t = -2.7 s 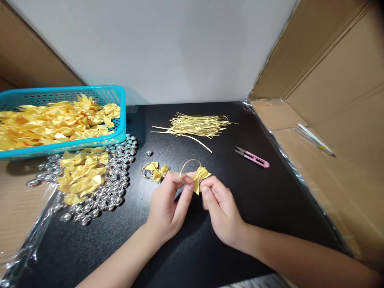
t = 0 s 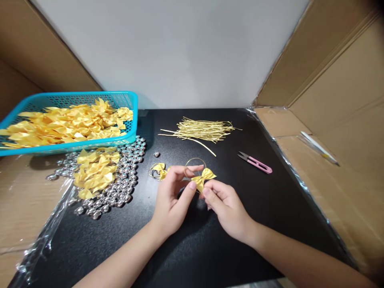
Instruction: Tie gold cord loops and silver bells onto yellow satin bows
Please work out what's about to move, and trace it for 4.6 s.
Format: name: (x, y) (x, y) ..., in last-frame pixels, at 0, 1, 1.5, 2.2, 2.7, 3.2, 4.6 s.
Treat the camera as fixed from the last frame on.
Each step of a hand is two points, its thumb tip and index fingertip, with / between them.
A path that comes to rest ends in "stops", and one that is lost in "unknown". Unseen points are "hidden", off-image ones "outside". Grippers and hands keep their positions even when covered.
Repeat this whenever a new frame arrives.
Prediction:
yellow satin bow with gold cord and silver bell: (203, 178) (174, 160) (179, 160) (189, 172) (208, 191) (206, 192) (202, 180)
left hand: (194, 180)/(192, 178) (172, 160)/(170, 171) (179, 164)/(178, 173) (185, 169)/(181, 185) (199, 196)/(204, 196) (199, 197)/(203, 196) (196, 180)/(194, 190)
right hand: (203, 188)/(202, 203) (225, 169)/(229, 185) (209, 216)/(208, 218) (229, 177)/(224, 178) (215, 184)/(213, 183) (208, 194)/(204, 200) (256, 171)/(259, 178)

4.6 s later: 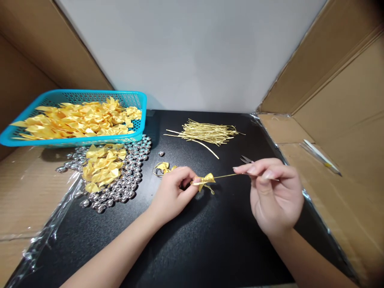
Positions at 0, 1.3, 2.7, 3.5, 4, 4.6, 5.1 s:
yellow satin bow with gold cord and silver bell: (206, 181) (206, 184) (210, 188) (207, 189) (210, 181) (208, 182) (211, 179)
left hand: (199, 180)/(197, 190) (201, 185)/(198, 191) (207, 184)/(201, 196) (210, 192)/(211, 202) (209, 181)/(207, 191) (211, 183)/(214, 192) (211, 183)/(214, 195)
right hand: (260, 174)/(262, 182) (304, 147)/(311, 150) (294, 150)/(298, 152) (212, 184)/(210, 186) (207, 191)/(210, 192) (209, 190)/(211, 192) (212, 187)/(214, 188)

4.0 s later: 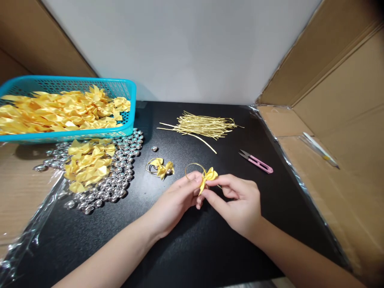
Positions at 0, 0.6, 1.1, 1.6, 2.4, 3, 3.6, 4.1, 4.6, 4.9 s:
yellow satin bow with gold cord and silver bell: (207, 178) (205, 179) (208, 176) (207, 178) (208, 181) (207, 187) (204, 192) (206, 192) (209, 194) (206, 191)
left hand: (207, 178)/(204, 188) (208, 180)/(212, 189) (209, 180)/(211, 192) (208, 180)/(211, 191) (206, 179)/(200, 198) (205, 189)/(210, 169) (197, 193)/(201, 200) (197, 198)/(202, 207) (203, 202)/(202, 210) (200, 192)/(198, 201)
right hand: (204, 189)/(208, 190) (206, 188)/(209, 190) (210, 185)/(211, 186) (212, 185)/(213, 186) (209, 193)/(211, 194) (210, 194)/(214, 199) (213, 195)/(217, 199) (213, 187)/(209, 189) (217, 189)/(213, 194) (210, 190)/(215, 195)

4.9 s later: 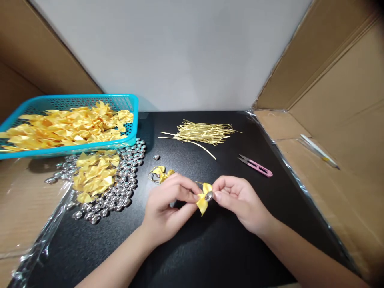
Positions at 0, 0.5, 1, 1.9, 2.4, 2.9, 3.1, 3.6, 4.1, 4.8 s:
yellow satin bow with gold cord and silver bell: (205, 197) (205, 196) (196, 178) (204, 191) (203, 193) stops
left hand: (200, 198)/(198, 208) (202, 199)/(197, 205) (195, 180)/(184, 182) (213, 196)/(203, 191) (215, 200)/(204, 194) (212, 206)/(202, 196) (209, 205)/(202, 198) (209, 200)/(204, 193) (208, 200)/(200, 197) (210, 198)/(204, 195)
right hand: (209, 196)/(214, 200) (214, 195)/(216, 199) (261, 153)/(268, 172) (212, 193)/(207, 199) (208, 192)/(208, 199) (204, 196)/(212, 201) (207, 195)/(214, 202) (206, 191)/(211, 198) (210, 190)/(214, 198) (211, 198)/(209, 197)

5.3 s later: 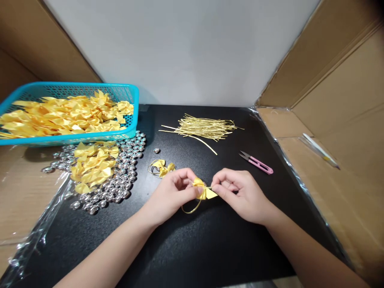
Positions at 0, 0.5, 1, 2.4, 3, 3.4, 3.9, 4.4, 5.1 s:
yellow satin bow with gold cord and silver bell: (203, 190) (201, 188) (201, 189) (205, 194) (200, 181) (204, 182) (203, 180) stops
left hand: (208, 191)/(197, 192) (208, 193)/(196, 190) (207, 193)/(196, 189) (207, 194)/(196, 194) (205, 181)/(195, 184) (208, 183)/(198, 186) (208, 181)/(198, 184) (205, 177)/(196, 183) (207, 180)/(194, 183)
right hand: (212, 187)/(214, 193) (211, 196)/(215, 194) (208, 195)/(215, 200) (214, 200)/(222, 204) (204, 195)/(206, 201) (207, 193)/(207, 201) (203, 193)/(202, 201) (203, 191)/(199, 200) (208, 183)/(213, 188)

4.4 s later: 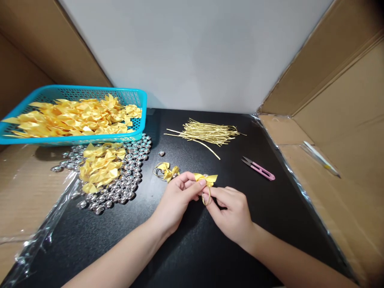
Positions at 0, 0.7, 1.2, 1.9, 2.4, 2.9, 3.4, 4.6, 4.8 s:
yellow satin bow with gold cord and silver bell: (206, 180) (208, 181) (208, 180) (200, 173) (191, 168) (193, 167) (199, 170) (209, 180) (212, 184)
left hand: (209, 181)/(200, 187) (211, 184)/(198, 186) (210, 183)/(198, 185) (204, 175)/(190, 180) (197, 169)/(191, 176) (196, 169)/(195, 174) (199, 172)/(198, 179) (212, 185)/(206, 192) (217, 192)/(208, 199)
right hand: (207, 195)/(202, 203) (212, 187)/(216, 192) (255, 157)/(258, 174) (309, 155)/(306, 149) (295, 170)/(315, 212) (250, 197)/(234, 208) (217, 198)/(218, 206) (211, 181)/(214, 190) (218, 181)/(222, 193)

